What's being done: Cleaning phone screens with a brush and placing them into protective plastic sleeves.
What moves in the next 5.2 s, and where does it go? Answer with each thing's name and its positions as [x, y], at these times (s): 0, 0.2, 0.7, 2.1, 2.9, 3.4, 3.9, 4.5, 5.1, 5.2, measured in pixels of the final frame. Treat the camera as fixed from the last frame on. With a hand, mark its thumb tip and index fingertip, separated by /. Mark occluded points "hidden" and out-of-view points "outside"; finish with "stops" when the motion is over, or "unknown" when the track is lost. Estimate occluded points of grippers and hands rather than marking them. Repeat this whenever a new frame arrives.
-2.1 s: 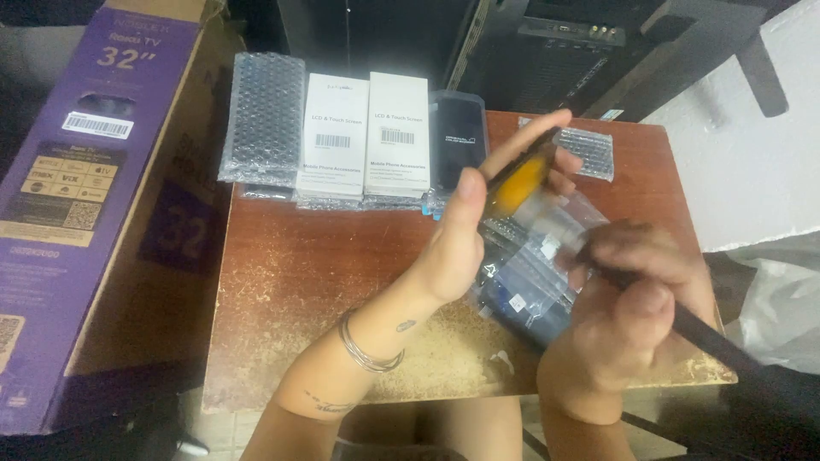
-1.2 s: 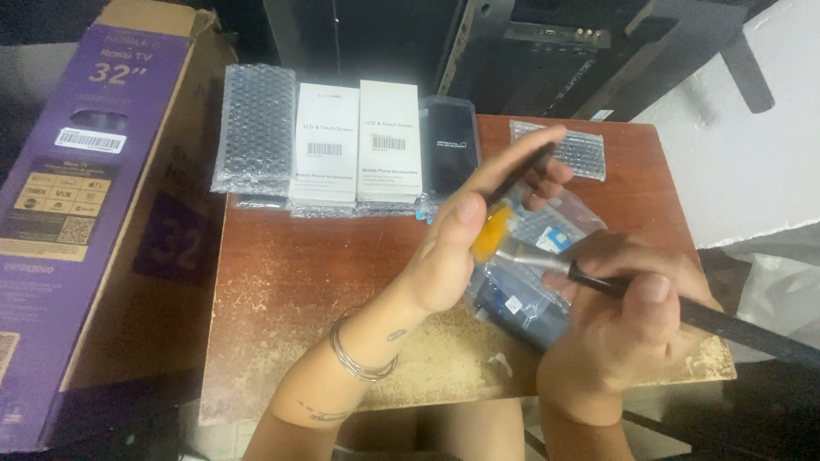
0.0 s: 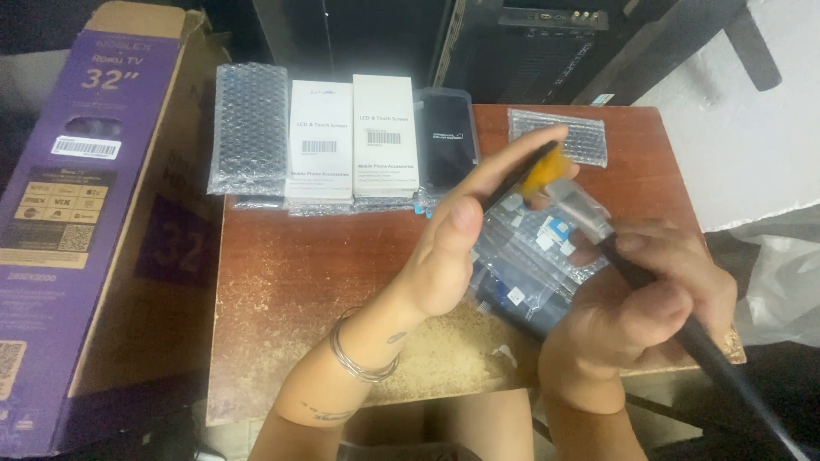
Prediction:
black phone screen: [515, 179] [502, 195] [482, 201] [415, 181] [380, 176] [378, 178] [388, 183] [430, 200] [451, 206] [455, 209]
black brush with yellow bristles: [660, 301] [658, 308] [638, 326] [592, 317] [613, 342] [618, 355] [622, 345] [630, 350] [611, 342] [631, 351]
left hand: [465, 209]/[556, 132] [448, 194]/[553, 134] [405, 192]/[530, 121] [287, 174]/[407, 78] [232, 175]/[321, 72] [228, 175]/[306, 72] [242, 175]/[326, 80] [285, 200]/[393, 103] [319, 209]/[440, 115] [322, 209]/[445, 118]
right hand: [679, 290]/[635, 252] [664, 283]/[607, 272] [623, 288]/[573, 263] [560, 296]/[538, 256] [589, 305]/[546, 278] [598, 314]/[549, 288] [602, 309]/[556, 280] [595, 312]/[544, 295] [603, 314]/[556, 283] [596, 308]/[545, 292]

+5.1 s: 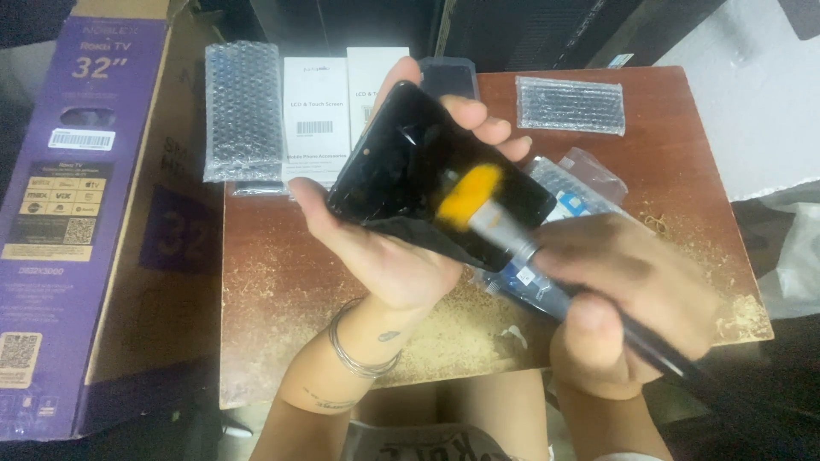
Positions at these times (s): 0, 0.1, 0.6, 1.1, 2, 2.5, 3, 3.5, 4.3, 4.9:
black phone screen: [436, 177] [440, 181] [414, 171] [473, 178] [512, 198] [477, 184] [493, 199] [383, 159] [456, 178] [512, 215]
black brush with yellow bristles: [609, 320] [631, 329] [624, 328] [615, 331] [678, 274] [621, 330] [642, 286] [619, 314] [621, 308] [638, 296]
left hand: [293, 186]/[418, 75] [296, 186]/[424, 78] [260, 182]/[366, 60] [353, 176]/[493, 79] [440, 186]/[561, 107] [381, 158]/[518, 84] [421, 137]/[545, 105] [243, 130]/[389, 38] [348, 128]/[487, 68] [433, 143]/[569, 121]
right hand: [598, 290]/[552, 257] [590, 283]/[539, 268] [599, 284]/[549, 267] [638, 326]/[572, 261] [707, 285]/[635, 248] [585, 305]/[545, 279] [656, 271]/[609, 244] [561, 256]/[528, 253] [586, 268]/[546, 246] [633, 290]/[594, 237]

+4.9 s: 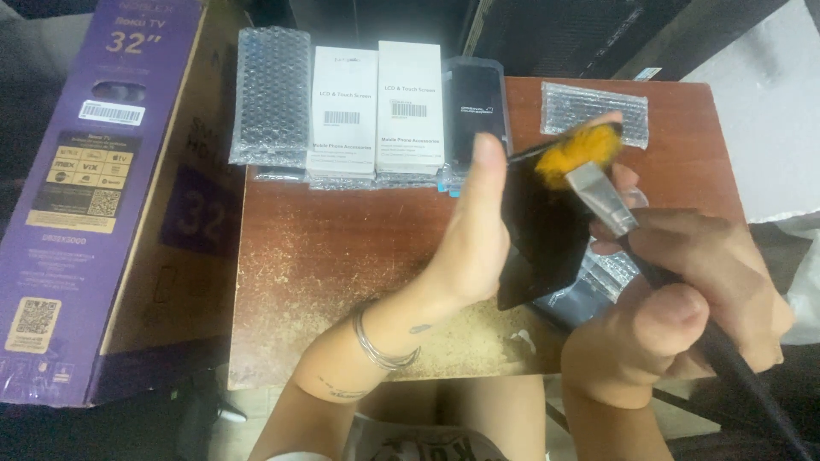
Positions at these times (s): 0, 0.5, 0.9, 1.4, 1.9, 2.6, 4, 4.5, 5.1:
black phone screen: [548, 215] [444, 151] [560, 220] [421, 155] [441, 157] [521, 188] [262, 188] [298, 171] [306, 206]
black brush with yellow bristles: [679, 301] [640, 331] [609, 296] [607, 342] [594, 321] [699, 296] [466, 304] [434, 352] [434, 352]
clear plastic sleeve: [598, 209] [598, 209] [598, 209] [598, 209] [598, 209] [598, 209] [598, 209] [573, 222] [512, 284]
left hand: [477, 137]/[613, 126] [320, 102]/[457, 32] [503, 145]/[612, 123] [276, 129]/[413, 31] [301, 144]/[441, 39] [422, 161]/[559, 89] [52, 256]/[219, 78] [80, 156]/[276, 71] [89, 190]/[305, 115]
right hand: [681, 293]/[633, 242] [568, 269]/[535, 278] [661, 303]/[618, 251] [589, 286]/[561, 281] [588, 299]/[548, 262] [678, 277]/[620, 255] [466, 288]/[495, 293] [561, 281]/[604, 259] [504, 333]/[577, 273]

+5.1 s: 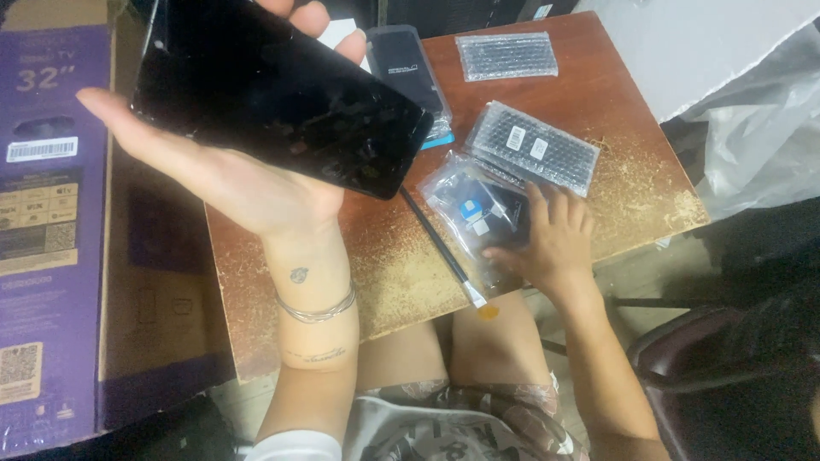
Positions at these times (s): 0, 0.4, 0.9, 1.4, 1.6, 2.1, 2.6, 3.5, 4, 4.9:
black phone screen: [275, 96] [297, 99] [303, 98] [347, 100] [399, 112] [434, 118] hidden [471, 164] [378, 62] [395, 85]
clear plastic sleeve: [477, 211] [463, 204] [467, 201] [497, 209] [497, 225] [520, 215] [563, 195] [446, 146] [386, 59] [393, 80]
left hand: [88, 103]/[256, 6] [118, 93]/[285, 9] [128, 87]/[294, 13] [177, 100]/[357, 13] [235, 107]/outside [287, 89]/outside [531, 163]/[597, 119] [446, 116]/[473, 82] [290, 74]/[316, 47] [381, 91]/[403, 70]
right hand: [482, 255]/[528, 183] [445, 241]/[511, 172] [443, 245]/[502, 170] [474, 255]/[541, 161] [477, 272]/[542, 167] [487, 262]/[569, 164] [497, 235]/[583, 149] [542, 202]/[558, 171] [434, 75]/[445, 65] [523, 175]/[539, 107]

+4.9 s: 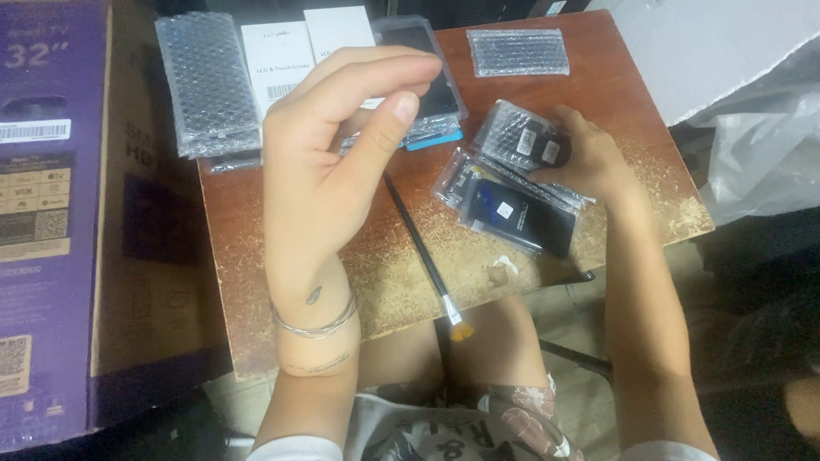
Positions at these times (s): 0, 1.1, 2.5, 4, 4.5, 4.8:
black brush with yellow bristles: [420, 250] [420, 250] [593, 262] [637, 96] [613, 94] [607, 156]
bubble wrap pouch with white labels: [532, 143] [535, 168] [505, 201] stops
cracked black phone screen: hidden [393, 205] [234, 142] [379, 40] [383, 39] [390, 38]
left hand: [410, 92]/[433, 70] [359, 227]/[358, 215] outside/[213, 23] [213, 78]/outside [234, 70]/outside [244, 70]/outside
right hand: [532, 179]/[551, 111] [567, 201]/[550, 115] [667, 285]/[661, 243] [669, 147]/[660, 153] [667, 131]/[650, 136] [654, 178]/[670, 167]

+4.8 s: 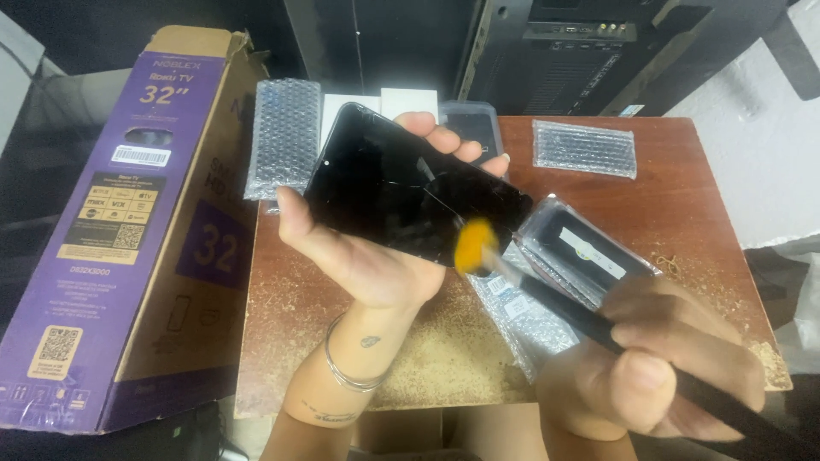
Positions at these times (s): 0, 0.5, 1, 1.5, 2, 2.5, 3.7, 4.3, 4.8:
black brush with yellow bristles: [621, 339] [626, 342] [637, 329] [636, 303] [610, 323] [605, 306] [603, 300] [616, 287] [593, 306]
cracked black phone screen: [413, 190] [422, 188] [455, 203] [467, 204] [472, 202] [480, 212] [486, 209] [494, 219] [482, 211]
left hand: [278, 195]/[425, 130] [284, 192]/[430, 132] [340, 194]/[491, 141] [357, 191]/[511, 141] [369, 173]/[522, 140] [379, 182]/[533, 136] [414, 178]/[544, 144] [415, 181]/[549, 146] [396, 190]/[534, 143]
right hand: [682, 364]/[699, 364] [655, 352]/[656, 348] [731, 406]/[730, 363] [693, 352]/[672, 349] [654, 340]/[639, 344] [648, 370]/[644, 336] [704, 348]/[672, 317] [708, 357]/[672, 320] [711, 365]/[659, 334]

